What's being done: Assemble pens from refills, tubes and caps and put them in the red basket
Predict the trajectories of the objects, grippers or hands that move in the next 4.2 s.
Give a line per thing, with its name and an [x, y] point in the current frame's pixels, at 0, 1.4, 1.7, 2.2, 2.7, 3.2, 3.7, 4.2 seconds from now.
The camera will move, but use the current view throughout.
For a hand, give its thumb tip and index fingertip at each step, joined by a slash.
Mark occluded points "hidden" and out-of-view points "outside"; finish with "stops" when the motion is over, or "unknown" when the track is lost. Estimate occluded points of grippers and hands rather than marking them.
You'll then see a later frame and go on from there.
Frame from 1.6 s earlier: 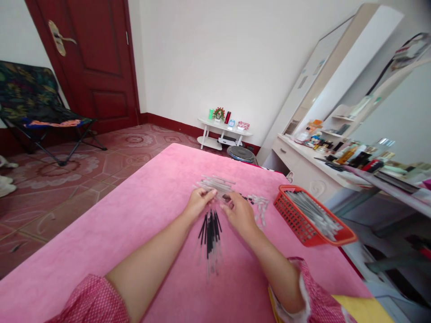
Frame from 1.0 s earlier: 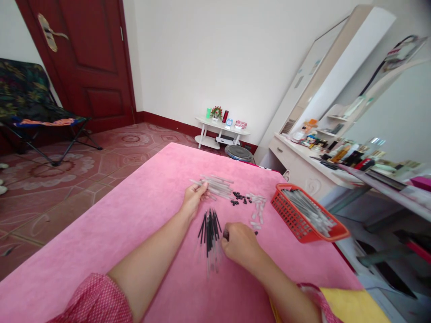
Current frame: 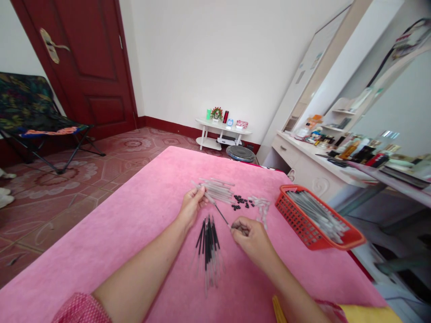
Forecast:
clear pen tube: [204, 192] [204, 194] [208, 195] [210, 197] [212, 198] stops
left hand: [205, 188]/[207, 191] [205, 190]/[205, 189] [210, 192]/[210, 192] [212, 193]/[212, 194] [215, 195]/[215, 196] [217, 197]/[217, 196] stops
right hand: [235, 231]/[232, 234] [234, 206]/[231, 204] [234, 199]/[232, 196] [229, 204]/[230, 200] [231, 204]/[230, 200] [235, 198]/[232, 208] [232, 201]/[230, 212] [229, 203]/[231, 206]

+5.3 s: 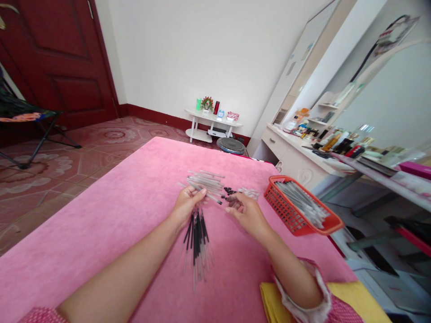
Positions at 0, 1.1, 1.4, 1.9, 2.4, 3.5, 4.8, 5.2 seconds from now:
clear pen tube: [207, 197] [204, 192] [215, 201] [218, 203] [223, 205] [222, 200] hidden hidden
clear pen cap: hidden [245, 215] [246, 194] [240, 198] [237, 203] [238, 206] hidden hidden
clear pen tube: hidden hidden hidden hidden hidden hidden [195, 190] [204, 188]
left hand: [208, 191]/[207, 190] [212, 193]/[213, 193] [217, 202]/[222, 199] [221, 205]/[225, 206] [223, 206]/[224, 212] [213, 200]/[220, 190] [186, 179]/[193, 179] [202, 186]/[205, 188]
right hand: [227, 208]/[228, 202] [251, 223]/[245, 221] [246, 198]/[245, 194] [240, 199]/[239, 197] [239, 203]/[233, 203] [244, 210]/[245, 218] [204, 197]/[206, 196] [214, 197]/[214, 198]

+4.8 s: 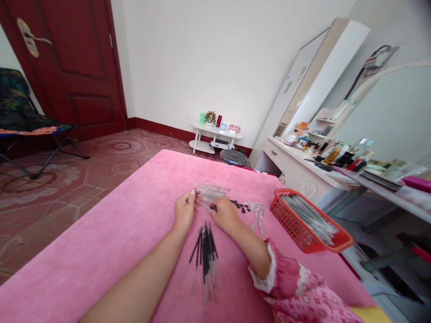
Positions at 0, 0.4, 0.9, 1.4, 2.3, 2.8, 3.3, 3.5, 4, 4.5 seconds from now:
clear pen tube: [203, 203] [212, 201] [198, 195] [196, 195] [203, 200] [200, 197] [201, 197] [208, 200] [212, 205] [214, 207]
black ink refill: hidden hidden [215, 248] [219, 233] [220, 223] hidden hidden hidden hidden hidden
small black end plug: hidden hidden hidden hidden hidden hidden [238, 212] [231, 210] stops
left hand: [195, 192]/[201, 192] [211, 199]/[213, 201] [203, 194]/[205, 195] [200, 192]/[201, 194] [206, 196]/[207, 200] [202, 195]/[202, 194] [203, 196]/[203, 195] [208, 198]/[207, 198] [214, 202]/[213, 201] [218, 207]/[216, 203]
right hand: [212, 210]/[213, 209] [222, 210]/[222, 211] [219, 260]/[225, 259] [227, 246]/[224, 249] [229, 232]/[227, 236] [242, 210]/[240, 210] [237, 214]/[236, 211] [233, 212]/[235, 209] [228, 215]/[231, 210] [232, 209]/[231, 216]

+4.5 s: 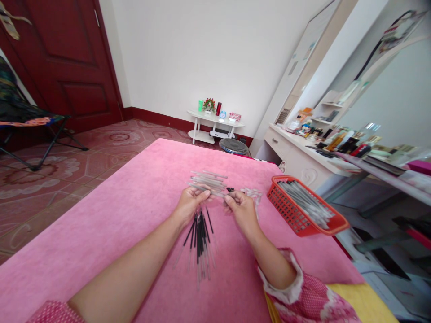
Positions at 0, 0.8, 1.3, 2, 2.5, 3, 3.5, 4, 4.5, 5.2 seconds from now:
clear pen tube: [208, 194] [209, 194] [208, 194] [209, 194] [203, 188] [211, 193] [219, 197] [221, 197] [222, 199] [222, 203]
clear pen cap: hidden hidden hidden hidden hidden [248, 208] [243, 190] [239, 192] [237, 196] [237, 202]
right hand: [226, 195]/[225, 202] [227, 194]/[226, 205] [224, 196]/[225, 204] [224, 199]/[227, 201] [237, 195]/[234, 194] [254, 212]/[246, 210] [246, 189]/[245, 187] [240, 193]/[240, 190] [238, 196]/[236, 193] [236, 199]/[236, 202]

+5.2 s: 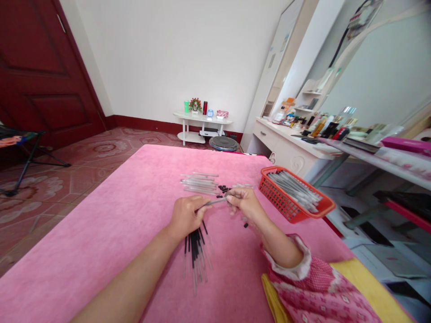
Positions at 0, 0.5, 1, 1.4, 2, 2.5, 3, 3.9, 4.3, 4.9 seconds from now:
clear pen tube: [213, 203] [217, 208] [214, 199] [213, 206] [285, 176] [277, 174] hidden hidden hidden hidden
clear pen tube: hidden hidden hidden hidden hidden hidden [194, 188] [179, 187] [181, 186] [186, 183]
black ink refill: hidden hidden hidden hidden [204, 224] [204, 224] [204, 224] [203, 222] [203, 230] [210, 189]
left hand: [210, 206]/[213, 204] [210, 211]/[212, 209] [209, 200]/[211, 207] [213, 210]/[214, 209] [184, 185]/[195, 185] [178, 183]/[191, 184] [178, 182]/[190, 185] [185, 184]/[188, 185] [186, 184]/[187, 185] [185, 190]/[192, 179]
right hand: [226, 197]/[227, 199] [228, 204]/[232, 206] [225, 197]/[223, 199] [220, 206]/[223, 215] [289, 179]/[288, 176] [276, 176]/[276, 174] [213, 194]/[211, 193] [203, 226]/[210, 226] [207, 230]/[208, 234] [216, 199]/[215, 199]

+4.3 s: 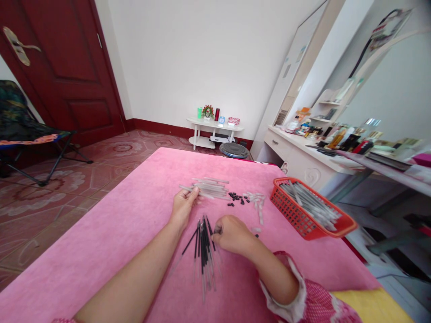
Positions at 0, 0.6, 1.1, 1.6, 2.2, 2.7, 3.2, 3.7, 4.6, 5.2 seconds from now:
clear pen tube: [193, 190] [198, 188] [201, 190] [207, 202] [205, 195] [214, 199] [217, 209] stops
black ink refill: [212, 236] [223, 196] [222, 206] [226, 208] hidden hidden hidden hidden hidden hidden
left hand: [199, 188]/[199, 189] [197, 194]/[205, 184] [196, 197]/[206, 186] [203, 202]/[215, 193] [204, 199]/[208, 189] [212, 204]/[216, 196] [210, 205]/[218, 199] [211, 206]/[219, 200] [212, 207]/[219, 201] [212, 209]/[221, 205]
right hand: [217, 237]/[217, 241] [228, 206]/[227, 206] [232, 215]/[228, 217] [238, 211]/[237, 215] [247, 193]/[245, 194] [233, 206]/[230, 199] [234, 207]/[232, 206] [232, 200]/[230, 200] [226, 205]/[225, 202] [227, 202]/[227, 213]

